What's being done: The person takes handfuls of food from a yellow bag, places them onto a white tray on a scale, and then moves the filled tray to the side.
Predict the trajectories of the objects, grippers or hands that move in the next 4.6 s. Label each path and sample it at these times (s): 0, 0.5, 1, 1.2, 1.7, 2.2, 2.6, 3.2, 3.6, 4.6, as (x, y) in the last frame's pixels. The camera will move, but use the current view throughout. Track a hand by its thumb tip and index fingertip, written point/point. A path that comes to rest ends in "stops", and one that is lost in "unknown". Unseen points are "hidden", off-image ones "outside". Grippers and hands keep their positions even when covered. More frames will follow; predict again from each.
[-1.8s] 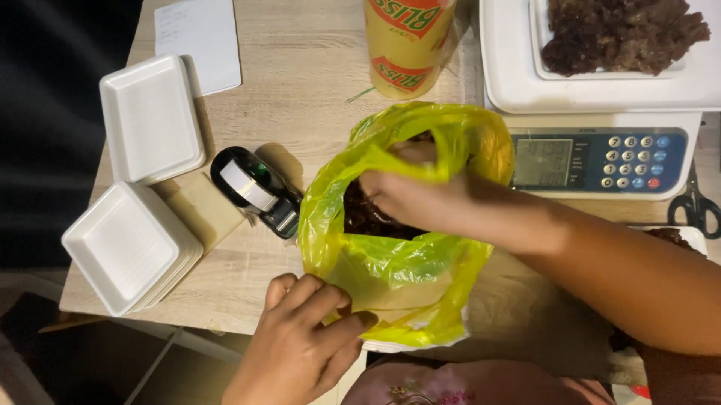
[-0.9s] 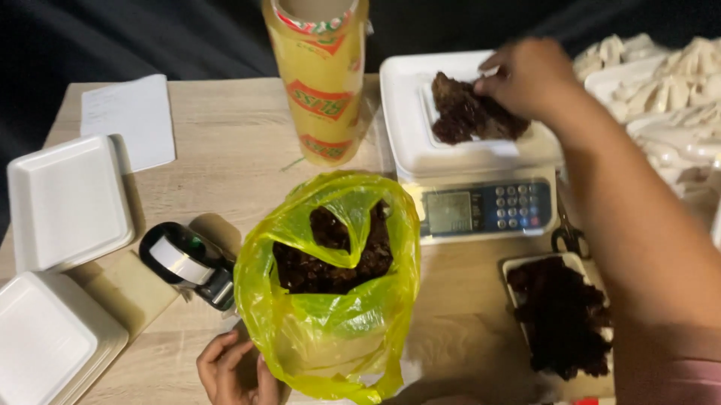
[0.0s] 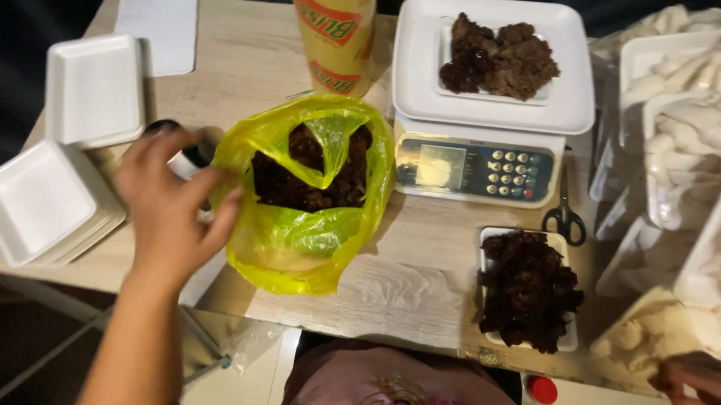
yellow plastic bag: (304, 191) (309, 186) (293, 186) (292, 178) (285, 186) (281, 182) (275, 173) (274, 171) (287, 182) (289, 185)
small dark mushroom clump: hidden hidden hidden hidden (280, 139) (476, 43) stops
left hand: (231, 190)/(229, 182) (244, 138)/(261, 100) (213, 135)/(252, 100) (215, 128)/(259, 98) (215, 129)/(252, 103) (236, 141)/(243, 90) (232, 132)/(237, 86) (229, 126)/(237, 83) (243, 129)/(254, 100) (246, 131)/(258, 104)

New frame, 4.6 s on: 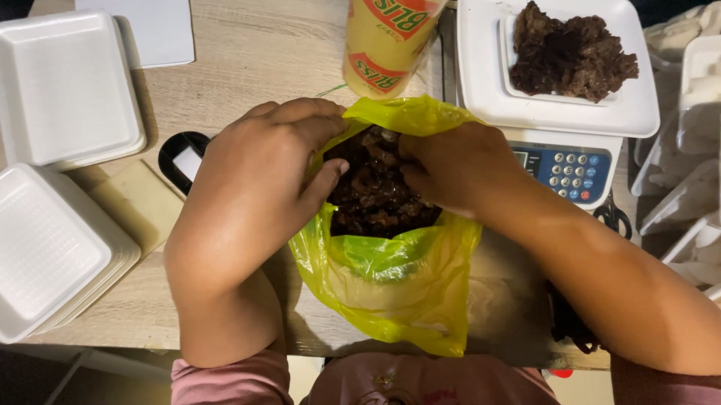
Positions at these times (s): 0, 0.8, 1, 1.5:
right hand: (408, 172)/(411, 161) (439, 210)/(431, 216) (423, 190)/(416, 178) (439, 205)/(434, 199)

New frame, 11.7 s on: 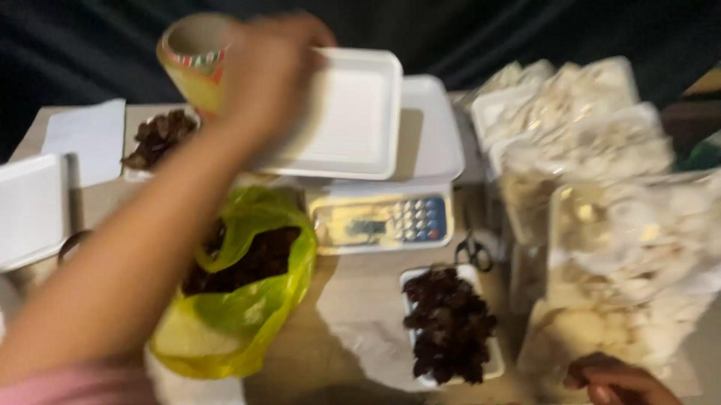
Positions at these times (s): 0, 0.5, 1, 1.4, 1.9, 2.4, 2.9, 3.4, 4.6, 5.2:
yellow plastic bag: (234, 281) (234, 281) (234, 281) (231, 276) (234, 264) (224, 253) (221, 271) (220, 270) (230, 260) (238, 269)
small white foam tray: (332, 113) (373, 130) stops
round brown mushroom piece: hidden hidden hidden hidden hidden hidden (246, 231) (372, 123) (355, 127) (355, 127)
left hand: (314, 64)/(329, 47) (371, 84)/(361, 58) (184, 253)/(176, 190) (171, 254)/(180, 240) (163, 222)/(175, 203) (154, 225)/(163, 201) (157, 225)/(171, 210) (174, 218)/(172, 204) (174, 207)/(183, 182) (183, 233)/(183, 174)

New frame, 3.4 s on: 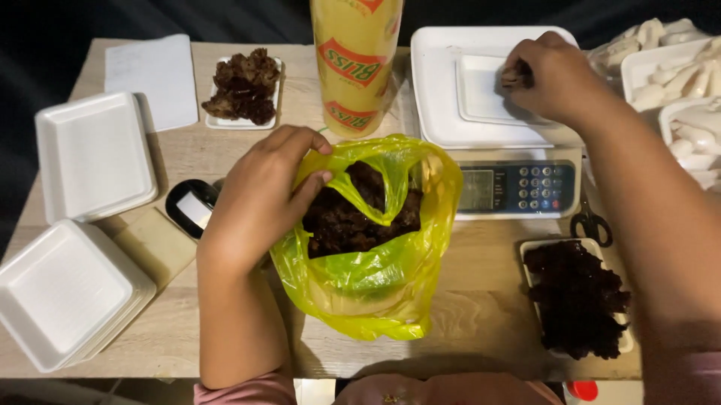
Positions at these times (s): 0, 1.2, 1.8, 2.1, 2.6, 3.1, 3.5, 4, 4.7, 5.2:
round brown mushroom piece: (515, 77) (492, 81) stops
jagged dark mushroom piece: hidden hidden hidden hidden hidden hidden hidden (391, 202) (523, 87) (518, 93)
left hand: (327, 173)/(326, 157) (314, 161)/(320, 133) (304, 191)/(315, 123) (317, 151)/(326, 108) (307, 154)/(314, 131) (308, 139)/(295, 126) (302, 141)/(303, 118) (300, 146)/(308, 121) (308, 157)/(307, 128) (318, 151)/(323, 133)
right hand: (517, 100)/(510, 68) (385, 219)/(385, 187) (391, 224)/(387, 198) (390, 257)/(366, 226) (542, 84)/(571, 52) (393, 213)/(376, 218) (380, 213)/(369, 206) (386, 222)/(383, 202) (509, 78)/(532, 59) (308, 242)/(302, 206)

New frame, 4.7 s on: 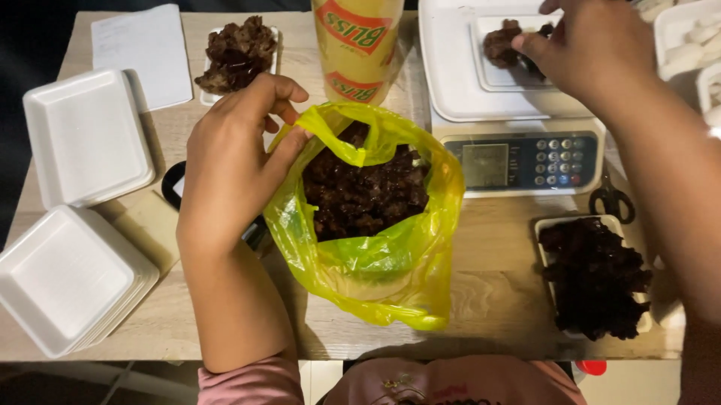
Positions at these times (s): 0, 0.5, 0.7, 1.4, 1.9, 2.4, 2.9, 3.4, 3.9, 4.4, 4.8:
yellow plastic bag: (366, 214) (367, 219) (373, 218) (359, 220) (358, 224) (355, 232) (354, 224) stops
dark mushroom piece: hidden hidden hidden hidden (561, 6) (551, 28) (537, 45) (537, 45) (537, 45) (537, 45) hidden
brown mushroom clump: hidden hidden hidden hidden hidden hidden hidden hidden hidden (373, 199) (513, 73)
left hand: (301, 135)/(297, 103) (310, 128)/(314, 107) (315, 129)/(323, 108) (310, 126)/(309, 108) (300, 136)/(307, 114) (298, 142)/(301, 120) (297, 132)/(308, 101) (310, 132)/(312, 116) (310, 130)/(314, 115) (309, 129)/(307, 111) (305, 129)/(301, 112)
right hand: (520, 41)/(546, 19) (307, 225)/(299, 188) (302, 210)/(302, 196) (400, 179)/(379, 189) (577, 1)/outside (593, 2)/outside outside (359, 192)/(326, 173) (361, 202)/(336, 205) (386, 199)/(360, 195) (522, 93)/(505, 59)

